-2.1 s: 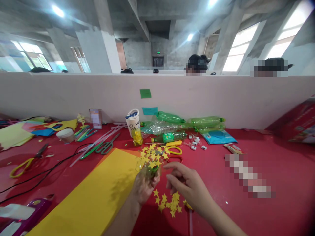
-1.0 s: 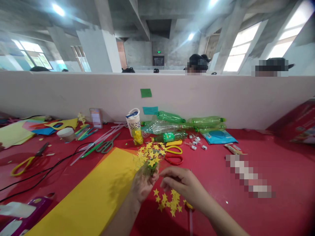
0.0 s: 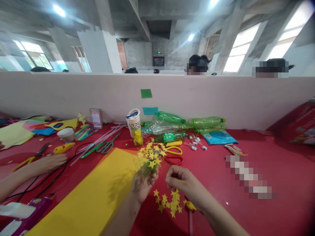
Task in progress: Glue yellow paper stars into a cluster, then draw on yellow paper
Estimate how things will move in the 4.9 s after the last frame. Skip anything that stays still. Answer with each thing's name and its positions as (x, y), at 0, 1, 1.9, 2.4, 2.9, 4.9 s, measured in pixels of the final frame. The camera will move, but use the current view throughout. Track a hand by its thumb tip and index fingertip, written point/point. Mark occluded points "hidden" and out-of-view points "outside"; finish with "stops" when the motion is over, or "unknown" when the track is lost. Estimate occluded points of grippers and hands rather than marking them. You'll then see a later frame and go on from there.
right hand: (166, 179)/(169, 181) (167, 178)/(166, 178) (171, 178)/(165, 171) (175, 171)/(173, 171) (172, 170)/(168, 165) (172, 172)/(170, 170)

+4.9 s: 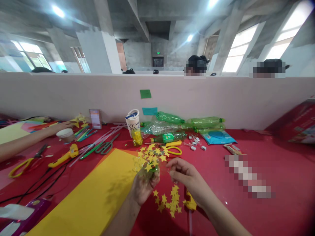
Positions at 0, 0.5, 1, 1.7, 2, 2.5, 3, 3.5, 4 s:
right hand: (171, 172)/(169, 170) (175, 171)/(175, 173) (169, 174)/(168, 174) (170, 173)/(167, 178) (167, 177)/(168, 182) (172, 174)/(172, 175) (169, 174)/(169, 169) (172, 177)/(168, 173) (169, 177)/(168, 175)

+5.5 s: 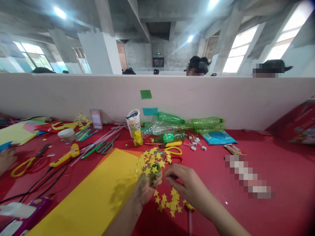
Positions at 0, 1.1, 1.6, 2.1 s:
left hand: (153, 173)/(153, 179) (153, 167)/(156, 170) (150, 165)/(154, 169) unknown
right hand: (169, 178)/(165, 182) (167, 176)/(162, 173) (166, 176)/(168, 180) (166, 175)/(169, 181)

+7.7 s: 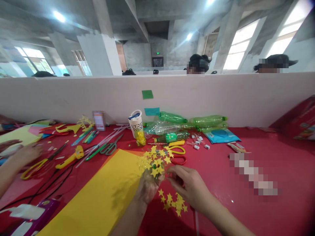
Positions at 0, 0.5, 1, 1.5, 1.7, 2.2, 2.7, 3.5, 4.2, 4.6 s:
yellow star cluster on green plastic base: (156, 163) (155, 161) (158, 156) (160, 155) (159, 159) (160, 162) stops
left hand: (157, 172)/(155, 170) (153, 172)/(154, 167) (153, 168)/(151, 164) (159, 167)/(157, 157) (159, 175)/(159, 164) (156, 181)/(157, 170) (150, 177)/(150, 172) (161, 192)/(162, 197) (159, 190)/(162, 193) (165, 193)/(167, 195)
right hand: (171, 178)/(167, 177) (179, 165)/(177, 164) (170, 174)/(174, 150) (173, 165)/(175, 149) (172, 162)/(171, 150) (174, 161)/(170, 155) (191, 161)/(188, 155) (171, 198)/(172, 199) (174, 196)/(173, 199) (174, 195)/(174, 198)

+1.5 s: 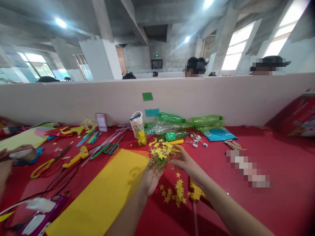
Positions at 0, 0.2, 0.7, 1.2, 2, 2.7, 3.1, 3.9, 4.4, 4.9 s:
yellow star cluster on green plastic base: (160, 151) (160, 156) (161, 159) stops
yellow hot glue gun: (197, 192) (197, 192) (197, 192) (197, 192) (197, 192) (197, 192) (197, 192) (197, 192) (197, 188) (197, 182)
left hand: (159, 163)/(157, 154) (160, 170)/(159, 161) (157, 176)/(158, 167) (151, 173)/(151, 169) (161, 186)/(163, 190) (160, 185)/(162, 188) (165, 187)/(167, 189) (169, 187)/(169, 191) (160, 177)/(159, 180) (150, 161)/(148, 160)
right hand: (172, 160)/(174, 146) (171, 158)/(171, 148) (174, 158)/(170, 152) (189, 157)/(186, 151) (171, 192)/(172, 193) (174, 190)/(172, 192) (174, 189)/(173, 191) (172, 188)/(168, 183) (203, 192)/(194, 181) (207, 191)/(205, 187)

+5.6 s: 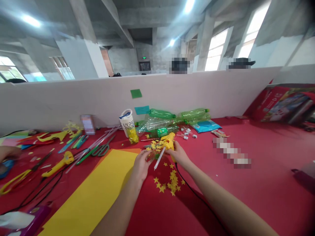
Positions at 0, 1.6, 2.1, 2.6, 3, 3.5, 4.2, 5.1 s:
yellow hot glue gun: (167, 142) (176, 168) (183, 159) (184, 159) (185, 165) (181, 175) (179, 175) (178, 175)
left hand: (152, 152)/(150, 151) (167, 177)/(169, 181) (139, 177)/(136, 166) (167, 174)/(168, 178) (156, 166)/(157, 171) (152, 164)/(153, 171) stops
right hand: (166, 149)/(168, 144) (169, 175)/(171, 171) (177, 167)/(176, 164) (175, 169)/(175, 166) (174, 170)/(174, 168) (174, 183)/(173, 174) (172, 182)/(170, 183) (171, 181)/(170, 184)

